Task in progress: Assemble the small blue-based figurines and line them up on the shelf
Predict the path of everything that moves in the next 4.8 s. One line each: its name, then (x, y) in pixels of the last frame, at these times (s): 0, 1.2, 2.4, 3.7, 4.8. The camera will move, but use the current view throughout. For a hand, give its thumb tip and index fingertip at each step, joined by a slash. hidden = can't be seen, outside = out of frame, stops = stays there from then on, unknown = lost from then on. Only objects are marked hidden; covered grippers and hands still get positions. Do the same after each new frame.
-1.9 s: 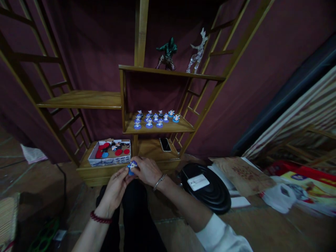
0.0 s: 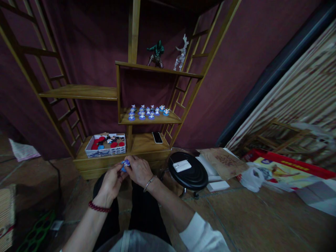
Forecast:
small purple and white figurine with blue base: (125, 165) (124, 159) (127, 151) (124, 151) (121, 151)
left hand: (124, 165)/(125, 162) (122, 160)/(123, 157) (125, 153)/(127, 150) (121, 153)/(123, 149) (117, 153)/(119, 150)
right hand: (126, 166)/(125, 162) (125, 160)/(123, 155) (127, 153)/(126, 146) (124, 152)/(121, 145) (122, 152)/(118, 145)

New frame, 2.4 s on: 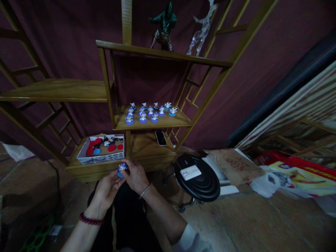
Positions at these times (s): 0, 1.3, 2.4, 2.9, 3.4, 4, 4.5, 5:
small purple and white figurine with blue base: (122, 169) (117, 171) (112, 174) (110, 177) (106, 189) (101, 222) (107, 217) (110, 201)
left hand: (119, 172)/(121, 169) (113, 173)/(116, 169) (107, 176)/(110, 171) (107, 184)/(109, 176) (102, 200)/(103, 192) (95, 238)/(96, 230) (100, 230)/(100, 226) (103, 208)/(104, 204)
right hand: (122, 172)/(120, 162) (117, 172)/(114, 163) (113, 177)/(107, 167) (110, 180)/(107, 170) (106, 192)/(105, 181) (100, 225)/(99, 209) (106, 218)/(106, 203) (108, 201)/(109, 191)

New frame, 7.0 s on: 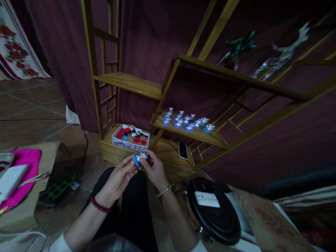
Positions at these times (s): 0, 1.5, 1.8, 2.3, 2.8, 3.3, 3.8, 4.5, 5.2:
small purple and white figurine with blue base: (141, 158) (139, 162) (139, 161) (137, 158) (141, 162) (149, 160) (153, 161) (168, 167) (195, 155)
left hand: (136, 163)/(136, 157) (135, 164)/(136, 160) (134, 165)/(136, 161) (131, 162)/(135, 159) (136, 167)/(138, 162) (143, 165)/(145, 159) (148, 166)/(149, 160) (162, 173)/(163, 169) (192, 160)/(195, 157)
right hand: (142, 160)/(141, 152) (140, 163)/(138, 157) (139, 163)/(137, 156) (140, 162)/(138, 147) (142, 163)/(139, 155) (149, 163)/(149, 152) (153, 162)/(151, 155) (168, 170)/(168, 160) (195, 157)/(195, 148)

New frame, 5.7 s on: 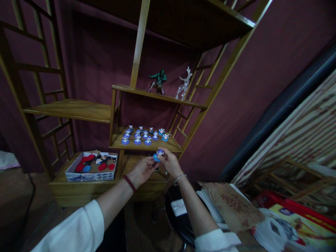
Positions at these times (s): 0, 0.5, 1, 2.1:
small purple and white figurine with blue base: (159, 155) (161, 144) (160, 140) (159, 140)
left hand: (156, 165)/(159, 157) (160, 160)/(161, 148) stops
right hand: (158, 157)/(158, 149) (160, 144)/(160, 138) (159, 141)/(158, 136) (160, 141)/(157, 137)

